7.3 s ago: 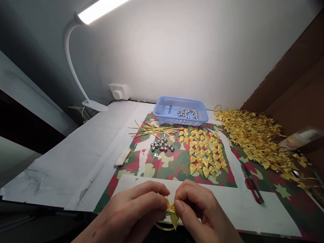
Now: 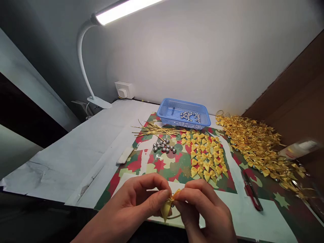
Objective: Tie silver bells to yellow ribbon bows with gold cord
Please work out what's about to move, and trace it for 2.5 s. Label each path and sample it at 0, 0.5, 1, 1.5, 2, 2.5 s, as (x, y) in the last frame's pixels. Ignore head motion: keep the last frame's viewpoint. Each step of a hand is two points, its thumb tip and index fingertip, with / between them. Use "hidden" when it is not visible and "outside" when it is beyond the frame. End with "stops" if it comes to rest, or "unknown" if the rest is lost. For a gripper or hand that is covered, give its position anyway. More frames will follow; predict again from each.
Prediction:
yellow ribbon bow with silver bell and gold loop: (170, 202) (174, 197) (174, 197) (172, 210) (171, 214) (173, 207)
left hand: (173, 189)/(172, 202) (173, 199)/(175, 199) (174, 198)/(177, 202) (175, 204)/(178, 209) (176, 209)/(182, 216) (172, 202)/(178, 217)
right hand: (179, 198)/(174, 206) (178, 195)/(174, 201) (183, 200)/(176, 201) (177, 202)/(178, 212) (176, 211)/(174, 214) (184, 206)/(180, 211)

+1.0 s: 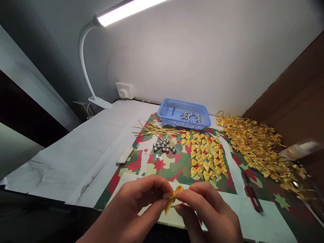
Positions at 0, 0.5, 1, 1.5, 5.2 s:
yellow ribbon bow with silver bell and gold loop: (173, 197) (171, 210) (170, 214) (172, 207) (169, 200)
left hand: (173, 198)/(175, 202) (173, 204)/(176, 209) (175, 209)/(180, 216) (171, 202)/(176, 217) (164, 192)/(166, 199)
right hand: (182, 200)/(174, 201) (176, 202)/(177, 212) (175, 211)/(173, 214) (182, 206)/(179, 211) unknown

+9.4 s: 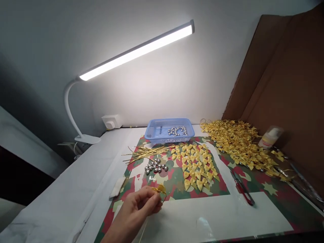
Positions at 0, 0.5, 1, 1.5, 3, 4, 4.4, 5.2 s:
yellow ribbon bow with silver bell and gold loop: (160, 191) (159, 198) (158, 205) (158, 207) (161, 210) (162, 201) (163, 201) (165, 206)
thin gold thread: (165, 211) (161, 214) (149, 226) (149, 230) hidden hidden hidden (173, 207)

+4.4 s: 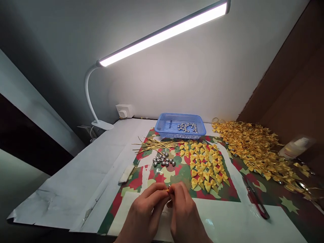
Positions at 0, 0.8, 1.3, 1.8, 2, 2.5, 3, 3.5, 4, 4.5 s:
yellow ribbon bow with silver bell and gold loop: (169, 193) (171, 199) (166, 196) (163, 200) (163, 202) (152, 201) (151, 208) (156, 206) (158, 213) (158, 210)
thin gold thread: hidden (179, 201) (175, 197) (173, 199) (175, 201) (160, 195) (139, 209) (149, 210) (157, 210) (165, 211)
left hand: (167, 197)/(173, 206) (169, 200)/(166, 210) (161, 186)/(156, 193) (145, 187)/(147, 182) (149, 183)/(147, 185) (146, 194)/(145, 201) (133, 201)/(125, 221) (152, 195)/(149, 207) (158, 215)/(153, 227) (157, 213)/(149, 229)
right hand: (176, 201)/(166, 199) (188, 182)/(185, 190) (185, 182)/(184, 192) (184, 187)/(179, 195) (183, 187)/(179, 195) (163, 197)/(155, 191) (153, 212)/(156, 222) (158, 209)/(164, 218) (168, 215)/(162, 222) (179, 227)/(172, 230)

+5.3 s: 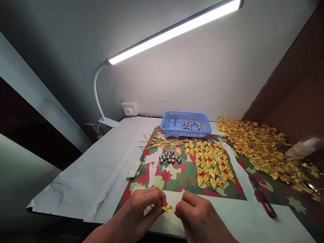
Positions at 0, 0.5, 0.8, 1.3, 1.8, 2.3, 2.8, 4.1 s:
yellow ribbon bow with silver bell and gold loop: (167, 208) (160, 202) (151, 198) (192, 192) (210, 197) (194, 191) (186, 193) (191, 190)
red-handled thread snips: (262, 197) (262, 197) (262, 197) (262, 197) (265, 177) (212, 197) (199, 198) (240, 175)
thin gold thread: (173, 211) (184, 200) (195, 198) (227, 203) (239, 198) (206, 194) (198, 195) (216, 203)
left hand: (160, 203)/(158, 216) (153, 200)/(145, 212) (149, 193)/(138, 208) (190, 189)/(191, 186) (213, 203)/(213, 195) (193, 196)/(197, 190) (183, 200)/(188, 192) (188, 193)/(192, 192)
right hand: (185, 217)/(182, 223) (209, 195)/(206, 208) (232, 191)/(228, 199) (262, 191)/(261, 195) (270, 188)/(263, 188) (213, 210)/(205, 215) (199, 209)/(196, 216) (241, 189)/(241, 178)

